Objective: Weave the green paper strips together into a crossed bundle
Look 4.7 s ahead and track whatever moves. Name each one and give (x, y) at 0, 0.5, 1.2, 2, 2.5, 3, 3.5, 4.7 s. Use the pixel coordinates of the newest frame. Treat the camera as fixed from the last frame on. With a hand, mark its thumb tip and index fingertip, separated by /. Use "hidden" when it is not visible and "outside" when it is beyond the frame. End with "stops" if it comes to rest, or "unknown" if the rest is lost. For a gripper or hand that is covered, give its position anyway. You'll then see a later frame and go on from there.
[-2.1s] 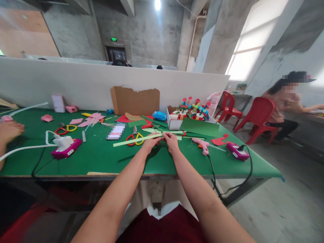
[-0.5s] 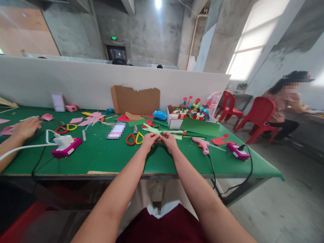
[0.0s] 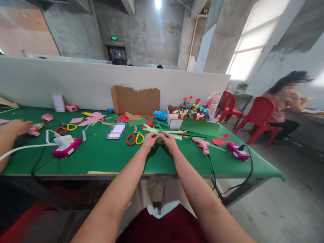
right hand: (158, 134)/(159, 133) (158, 134)/(159, 137) (158, 136)/(161, 138) (158, 134)/(161, 136) (169, 128)/(170, 134) (180, 124)/(179, 130) (160, 134)/(163, 136) (161, 133)/(163, 133)

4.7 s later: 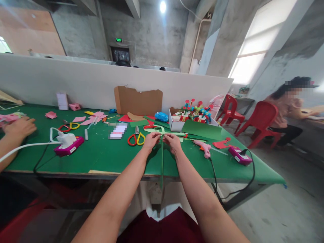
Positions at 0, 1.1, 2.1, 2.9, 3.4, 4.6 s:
woven light and dark green paper strips: (162, 135) (161, 135) (161, 135) (162, 135) (162, 135) (156, 105)
left hand: (163, 135)/(161, 135) (161, 135)/(160, 139) (162, 136)/(158, 139) (164, 135)/(159, 138) (164, 137)/(159, 140) (158, 104)/(155, 109)
right hand: (163, 134)/(165, 135) (160, 135)/(162, 136) (160, 137)/(163, 137) (161, 136)/(163, 137) (160, 137)/(163, 139) (157, 104)/(159, 108)

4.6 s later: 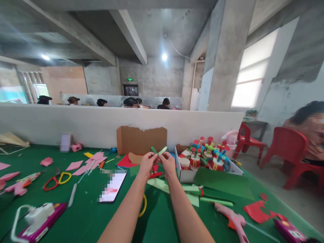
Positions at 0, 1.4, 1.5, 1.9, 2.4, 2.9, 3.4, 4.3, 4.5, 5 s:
woven light and dark green paper strips: (158, 154) (161, 149) (161, 149) (161, 149) (162, 149) (160, 152) (160, 150) stops
left hand: (161, 153)/(157, 158) (162, 149)/(160, 151) stops
right hand: (159, 153)/(161, 157) (162, 149)/(161, 150) stops

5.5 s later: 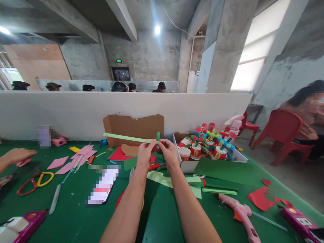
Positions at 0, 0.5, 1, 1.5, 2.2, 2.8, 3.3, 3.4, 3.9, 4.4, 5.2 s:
woven light and dark green paper strips: (156, 141) (156, 141) (156, 141) (158, 141) (158, 147) (148, 150) (155, 145) (155, 144) (156, 142) stops
left hand: (158, 139)/(156, 142) (156, 138)/(156, 144) (158, 140)/(155, 145) (160, 141)/(157, 143) (158, 147)/(154, 150) (147, 146)/(141, 148) (156, 145)/(152, 147) (157, 145)/(154, 147) (158, 144)/(155, 145) (159, 144)/(156, 147) (159, 140)/(157, 145)
right hand: (157, 141)/(158, 142) (158, 141)/(159, 142) (159, 140)/(159, 142) (159, 140)/(161, 142) (170, 136)/(171, 139) (188, 133)/(186, 134) (157, 143)/(157, 140) (155, 145)/(155, 142) (157, 144)/(156, 144) (157, 143)/(157, 145) (158, 143)/(159, 144)

